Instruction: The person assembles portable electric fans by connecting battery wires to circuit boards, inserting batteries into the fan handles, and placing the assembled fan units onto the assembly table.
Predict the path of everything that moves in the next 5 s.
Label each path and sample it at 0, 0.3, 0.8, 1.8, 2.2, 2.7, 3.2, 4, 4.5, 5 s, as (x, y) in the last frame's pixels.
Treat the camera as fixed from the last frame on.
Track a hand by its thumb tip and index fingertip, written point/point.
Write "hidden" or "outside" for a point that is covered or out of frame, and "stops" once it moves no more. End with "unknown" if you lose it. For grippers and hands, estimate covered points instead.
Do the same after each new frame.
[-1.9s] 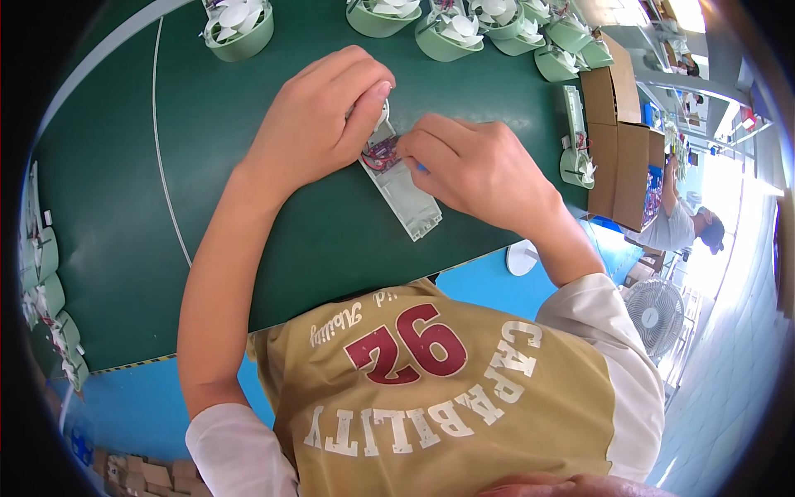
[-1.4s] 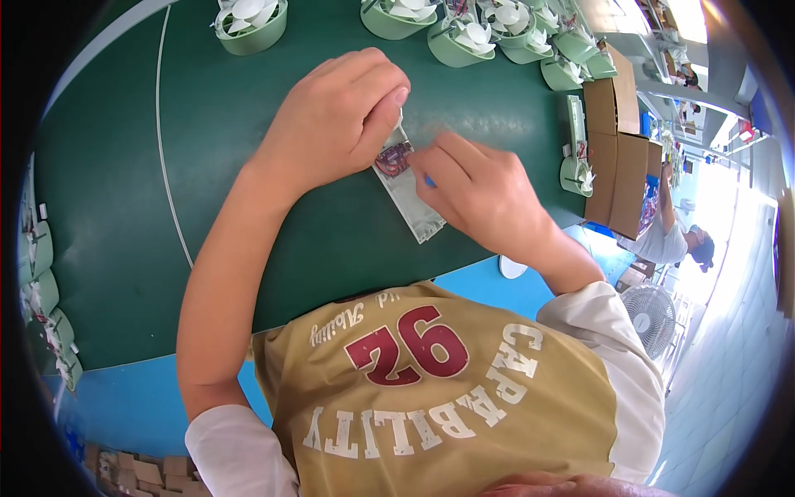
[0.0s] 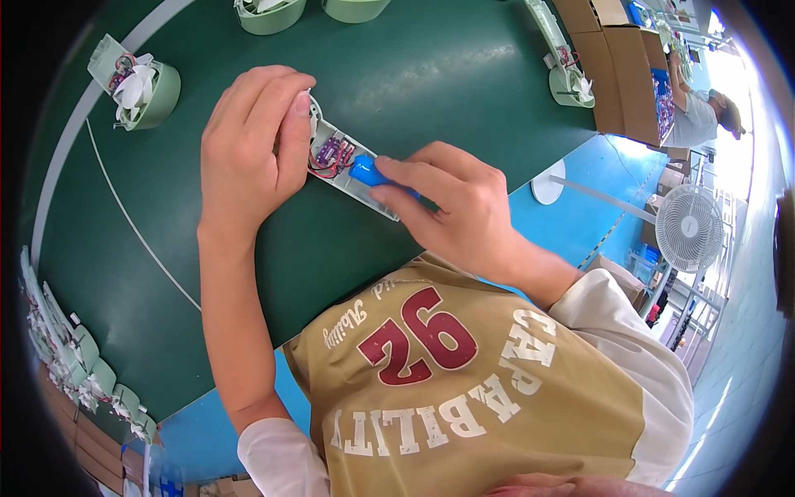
mint green handheld fan: (328, 153) (317, 159) (318, 151) (101, 208) hidden hidden hidden hidden hidden hidden
blue cylindrical battery: (376, 175) (359, 179) (363, 205) (142, 220) (129, 26) (79, 75) stops
mint green handheld fan: (129, 75) (129, 75) (129, 75) (129, 75) (129, 75) (129, 75) (140, 142) (283, 204) (287, 204) (293, 203)
blue cylindrical battery: hidden hidden hidden hidden hidden hidden hidden (578, 87) (434, 240) hidden
left hand: (299, 95)/(305, 85) (293, 99)/(291, 78) (304, 167)/(310, 170) (82, 207)/(100, 207) unknown
right hand: (387, 191)/(383, 164) (367, 201)/(369, 184) (333, 171)/(332, 135) (321, 242)/(308, 202) (342, 235)/(338, 226) (553, 72)/(556, 66) (654, 91)/(653, 94) (621, 68)/(593, 69) (413, 198)/(398, 226) (412, 190)/(392, 203)

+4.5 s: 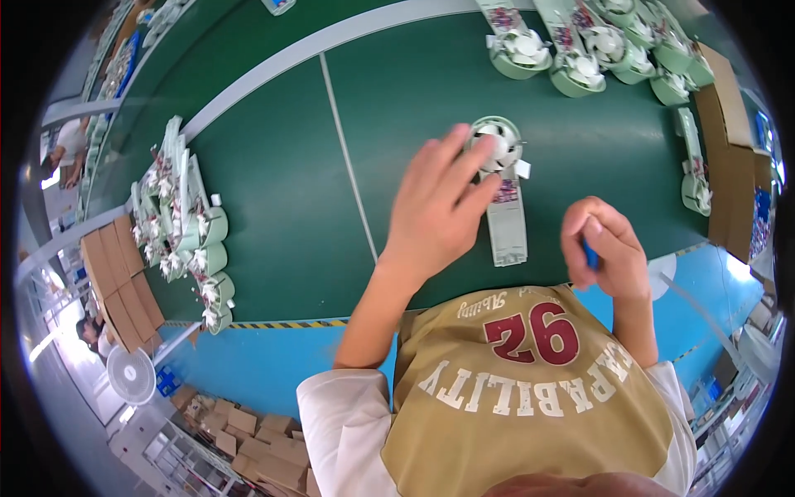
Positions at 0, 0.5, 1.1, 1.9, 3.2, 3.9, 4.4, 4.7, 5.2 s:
blue cylindrical battery: (591, 255) hidden hidden (586, 276) (560, 212) (554, 221) hidden hidden hidden
left hand: (451, 186)/(461, 179) (191, 250)/(187, 254) (203, 200)/(204, 201) (530, 274)/(530, 260) (508, 227)/(495, 223) (511, 223)/(497, 231) (514, 223)/(501, 235) stops
right hand: (588, 221)/(570, 237) (580, 218)/(562, 223) (558, 237)/(535, 237) (558, 262)/(557, 237) (538, 205)/(536, 201) (538, 208)/(536, 206) (539, 221)/(538, 211) (540, 230)/(533, 213) (538, 240)/(534, 206)

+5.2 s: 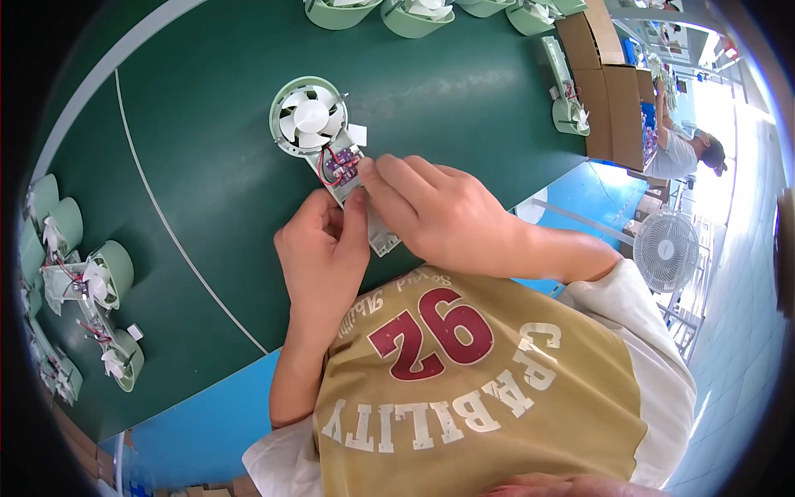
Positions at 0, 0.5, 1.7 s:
blue cylindrical battery: hidden (420, 200) (375, 200)
left hand: (358, 196)/(351, 221) (353, 191)/(360, 196) (346, 205)/(370, 210)
right hand: (393, 211)/(375, 173) (425, 218)/(399, 170) (390, 222)/(394, 200)

